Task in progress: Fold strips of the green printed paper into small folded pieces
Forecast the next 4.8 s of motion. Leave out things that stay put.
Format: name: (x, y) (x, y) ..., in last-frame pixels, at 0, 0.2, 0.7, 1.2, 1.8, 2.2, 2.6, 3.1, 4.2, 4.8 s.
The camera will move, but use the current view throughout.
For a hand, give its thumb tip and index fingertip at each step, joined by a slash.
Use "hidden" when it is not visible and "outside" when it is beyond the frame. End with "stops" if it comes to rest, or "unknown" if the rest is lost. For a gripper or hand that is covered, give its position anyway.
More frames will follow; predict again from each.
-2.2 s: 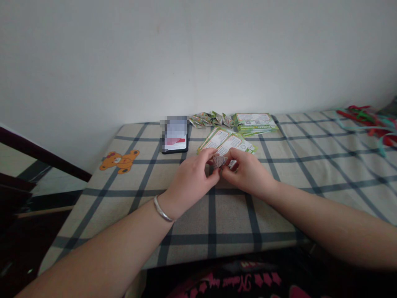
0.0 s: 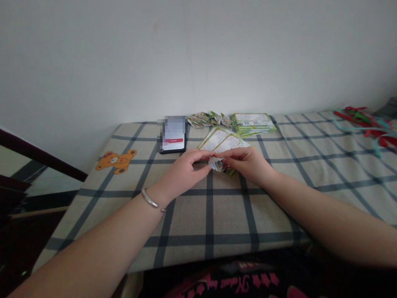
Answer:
left hand: (209, 166)/(216, 155) (210, 165)/(216, 155) (213, 170)/(221, 155) (211, 165)/(210, 150) (213, 169)/(216, 157) (213, 169)/(216, 157) (214, 169)/(214, 152) (211, 171)/(213, 157) (218, 172)/(219, 160) (217, 166)/(221, 157)
right hand: (222, 161)/(213, 158) (221, 161)/(213, 158) (220, 160)/(220, 162) (223, 165)/(218, 160) (219, 167)/(221, 166) (217, 165)/(222, 164) (222, 163)/(220, 162) (220, 163)/(218, 158) (222, 161)/(220, 162) (225, 160)/(223, 161)

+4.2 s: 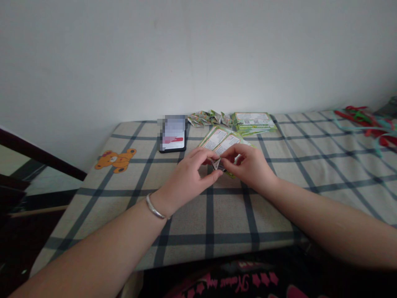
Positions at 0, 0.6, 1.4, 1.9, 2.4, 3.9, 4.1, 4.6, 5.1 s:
small folded green printed paper strip: (218, 164) (219, 161) (221, 172) (221, 172) (218, 163) (215, 158) (215, 158) (216, 158) (214, 162)
left hand: (219, 171)/(220, 159) (217, 165)/(221, 156) (220, 169)/(219, 168) (219, 172)/(217, 171) (215, 162)/(212, 164) (212, 162)/(209, 170) stops
right hand: (223, 161)/(221, 161) (226, 159)/(224, 160) (223, 166)/(223, 169) (221, 166)/(219, 169) (219, 159)/(219, 159) (217, 160)/(219, 162) (217, 160)/(218, 162) (219, 156)/(223, 160) (217, 163)/(222, 168)

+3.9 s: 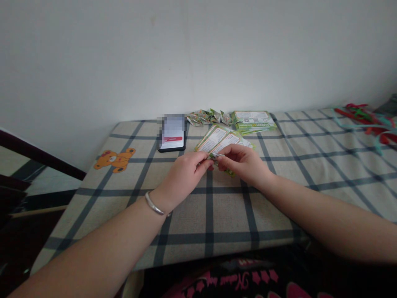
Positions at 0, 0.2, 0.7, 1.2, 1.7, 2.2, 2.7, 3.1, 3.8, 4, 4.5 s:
right hand: (216, 159)/(218, 161) (215, 159)/(217, 161) (218, 155)/(222, 159) (216, 162)/(221, 167) (216, 166)/(226, 173) (216, 162)/(226, 168) (215, 166)/(225, 171) (215, 165)/(226, 170) (217, 164)/(216, 165) stops

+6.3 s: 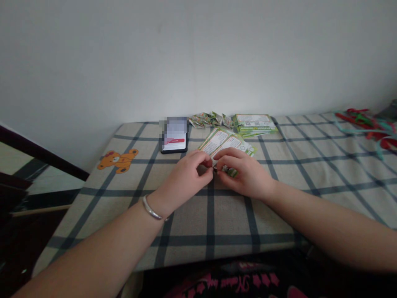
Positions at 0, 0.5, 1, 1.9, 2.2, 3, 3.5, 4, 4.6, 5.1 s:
small folded green printed paper strip: (215, 165) (216, 162) (215, 161) (214, 159) (215, 162) (216, 167) (215, 167) (217, 167) (223, 168) (221, 169)
left hand: (209, 169)/(212, 169) (209, 170)/(211, 170) (206, 164)/(208, 160) (202, 158)/(205, 153) (206, 163)/(208, 156) (209, 171)/(213, 160) (209, 168)/(214, 170) (207, 169)/(211, 170) (217, 174)/(218, 175) (213, 173)/(216, 175)
right hand: (221, 174)/(218, 174) (220, 170)/(220, 162) (224, 164)/(225, 155) (229, 155)/(231, 150) (228, 162)/(218, 159) (220, 170)/(220, 172) (221, 170)/(219, 168) (224, 168)/(225, 168) (231, 168)/(230, 170) (226, 170)/(223, 171)

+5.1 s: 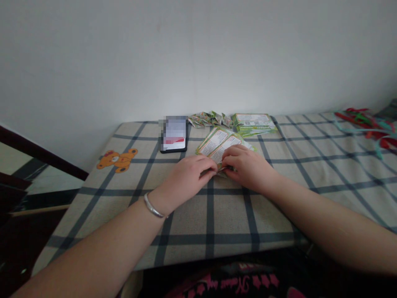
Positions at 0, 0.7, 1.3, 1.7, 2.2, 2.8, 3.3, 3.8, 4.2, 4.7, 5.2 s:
small folded green printed paper strip: (220, 168) (219, 170) (217, 171) (218, 170) (218, 169) (217, 169) (216, 170) (217, 173) (215, 174) stops
left hand: (213, 172)/(216, 174) (214, 172)/(213, 173) (213, 172)/(212, 173) (209, 169)/(209, 171) (205, 169)/(207, 170) (210, 171)/(208, 169) (209, 168)/(204, 168) (214, 175)/(204, 174) (213, 173)/(203, 174) (212, 173)/(204, 174) (216, 177)/(210, 175)
right hand: (226, 169)/(223, 170) (220, 171)/(217, 174) (218, 171)/(215, 172) (222, 169)/(226, 167) (228, 170)/(228, 167) (222, 174)/(228, 169) (221, 168)/(229, 168) (218, 174)/(227, 174) (219, 172)/(228, 173) stops

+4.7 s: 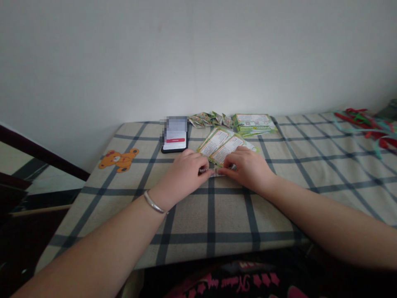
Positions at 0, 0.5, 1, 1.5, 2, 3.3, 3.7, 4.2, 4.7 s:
left hand: (213, 172)/(205, 174) (217, 177)/(211, 174) (216, 177)/(211, 173) (215, 176)/(210, 169) (213, 176)/(213, 178) unknown
right hand: (220, 170)/(228, 170) (222, 170)/(227, 171) (220, 171)/(227, 171) (221, 173)/(220, 174) (224, 179)/(222, 183) (233, 178)/(231, 185) (232, 173)/(225, 176) (227, 175)/(226, 171) (222, 176)/(222, 174)

